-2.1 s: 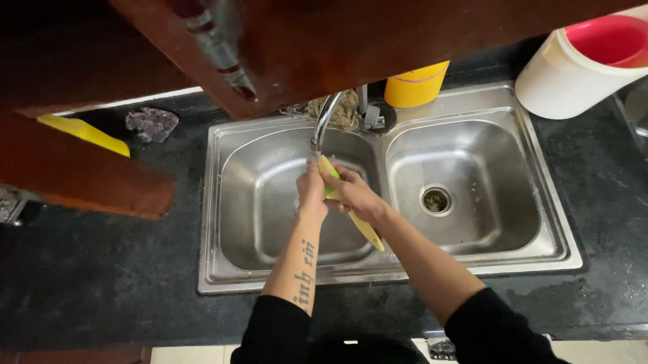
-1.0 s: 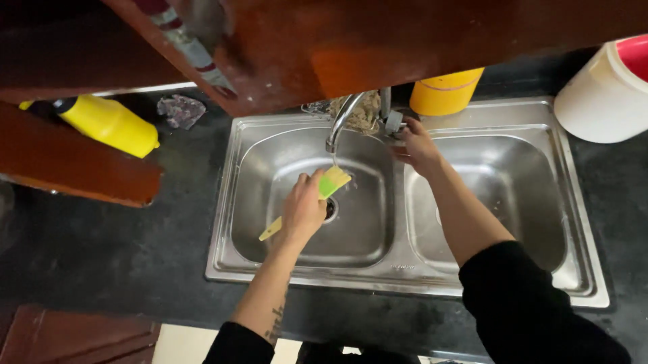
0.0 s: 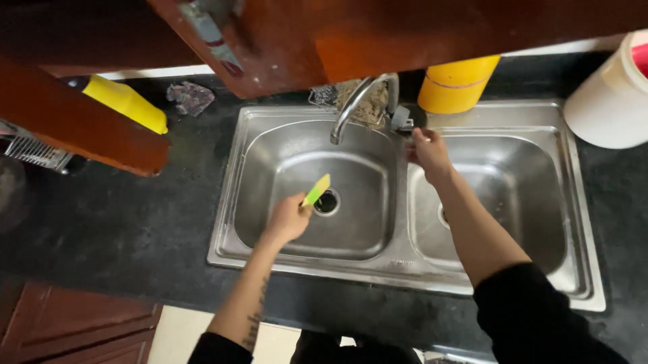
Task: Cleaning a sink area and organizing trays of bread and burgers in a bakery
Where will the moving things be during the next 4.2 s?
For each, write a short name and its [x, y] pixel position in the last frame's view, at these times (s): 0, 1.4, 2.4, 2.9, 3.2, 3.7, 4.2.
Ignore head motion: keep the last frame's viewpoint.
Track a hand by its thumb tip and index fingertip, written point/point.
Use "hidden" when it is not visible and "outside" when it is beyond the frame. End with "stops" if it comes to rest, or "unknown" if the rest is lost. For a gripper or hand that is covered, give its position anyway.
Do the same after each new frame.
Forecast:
yellow and green pastry brush: [309, 199] [309, 220] [301, 225] [290, 199] [326, 196] [297, 220] [304, 226]
left hand: [311, 209]/[311, 204] [291, 226]/[298, 222] [285, 224]/[288, 222] [262, 218]/[275, 202] [291, 204]/[302, 209] [283, 220]/[284, 220] [298, 216]/[299, 216]
right hand: [414, 128]/[416, 132] [422, 277]/[422, 271] [436, 263]/[436, 247] [387, 266]/[399, 246] [389, 274]/[410, 257] [400, 294]/[417, 282] [379, 292]/[397, 279]

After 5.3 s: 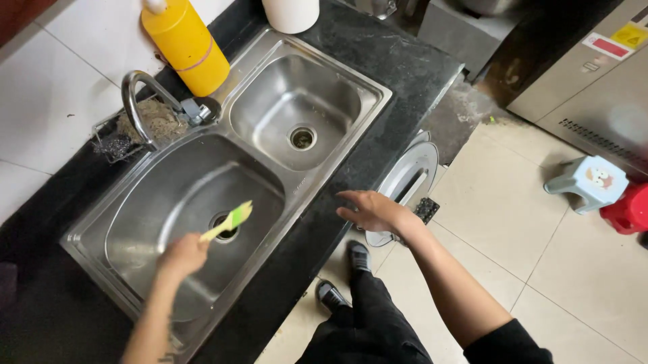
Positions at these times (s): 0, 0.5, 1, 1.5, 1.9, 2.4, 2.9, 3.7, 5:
yellow and green pastry brush: [223, 226] [229, 263] [223, 169] [234, 232] [208, 254] [342, 224] [301, 190] outside outside
left hand: [208, 247]/[204, 255] [215, 274]/[217, 279] [216, 224]/[218, 229] [220, 248]/[218, 256] [204, 272]/[205, 277] [317, 229]/[311, 234] [312, 196]/[263, 168] outside outside
right hand: [339, 212]/[340, 198] [353, 204]/[348, 195] [381, 203]/[371, 193] [384, 203]/[373, 193] [373, 208]/[360, 200] [354, 216]/[335, 187] [309, 209]/[308, 211] [271, 194]/[258, 186] [281, 187]/[269, 177]

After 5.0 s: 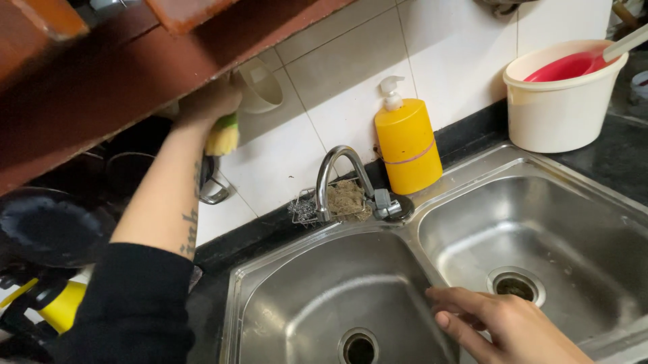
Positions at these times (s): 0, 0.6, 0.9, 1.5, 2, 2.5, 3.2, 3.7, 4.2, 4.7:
yellow and green pastry brush: [225, 123] [250, 117] [250, 117] hidden hidden hidden hidden hidden hidden hidden
left hand: [236, 68]/[235, 59] [523, 293]/[534, 258] outside unknown
right hand: [441, 322]/[428, 297] outside/[567, 308] outside unknown

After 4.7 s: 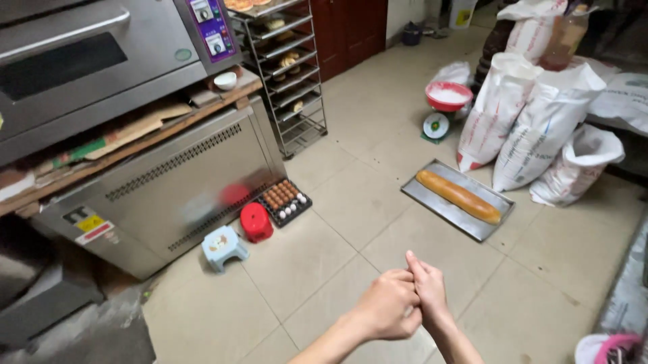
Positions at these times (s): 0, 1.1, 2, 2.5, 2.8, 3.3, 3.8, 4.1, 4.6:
left hand: [415, 312]/[419, 307] [391, 129]/[392, 112] [356, 39]/[356, 39] [372, 1]/[372, 5] outside outside outside outside outside
right hand: [407, 253]/[415, 278] [382, 116]/[382, 119] [418, 38]/[418, 45] outside/[422, 1] outside outside outside outside outside

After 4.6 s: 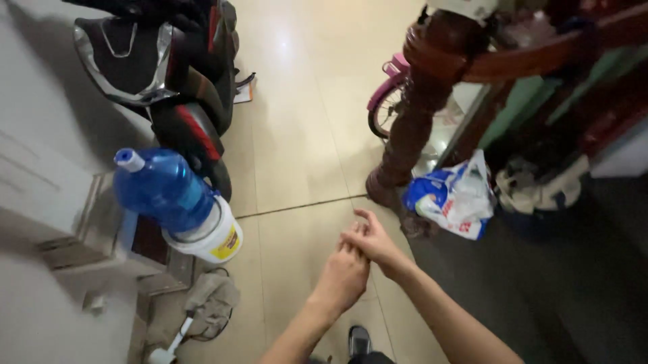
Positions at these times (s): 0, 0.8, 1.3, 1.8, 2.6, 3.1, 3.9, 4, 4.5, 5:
left hand: [361, 265]/[368, 230] [304, 21]/[307, 26] outside outside outside outside outside outside outside outside
right hand: [340, 234]/[350, 215] [341, 27]/[346, 26] outside outside outside outside outside outside outside outside

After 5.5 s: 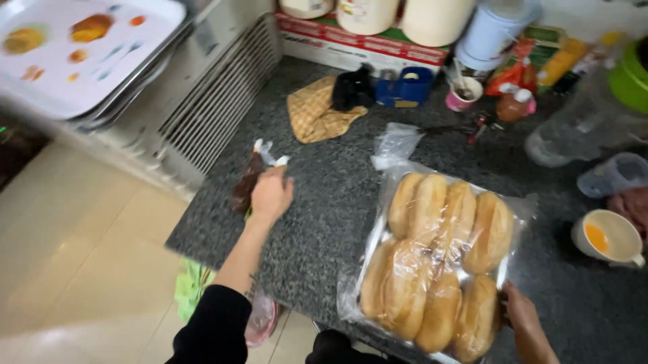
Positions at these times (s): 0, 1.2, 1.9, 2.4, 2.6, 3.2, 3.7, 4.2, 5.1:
plastic-covered tray of bread rolls: [437, 263] [432, 261] [432, 261] [443, 244] [437, 244] [431, 262] stops
nearly empty clear piping bag with dark chocolate: [415, 140] [421, 82] outside outside outside outside hidden hidden hidden
cream cup with egg yolk: [607, 239] [607, 239] [607, 239] [607, 239] [607, 239] [591, 234] [602, 226] [513, 200] [455, 222]
left hand: [292, 180]/[287, 169] [389, 89]/[397, 78] outside [534, 256]/[543, 229] [527, 257]/[529, 229] [496, 273]/[494, 245] [324, 246]/[313, 226] [280, 211]/[260, 187] [259, 202]/[250, 177]
right hand: [505, 282]/[496, 292] [544, 310]/[534, 299] outside outside outside [609, 252]/[602, 254] [613, 245]/[596, 254] [541, 233]/[533, 268] [487, 255]/[471, 273]

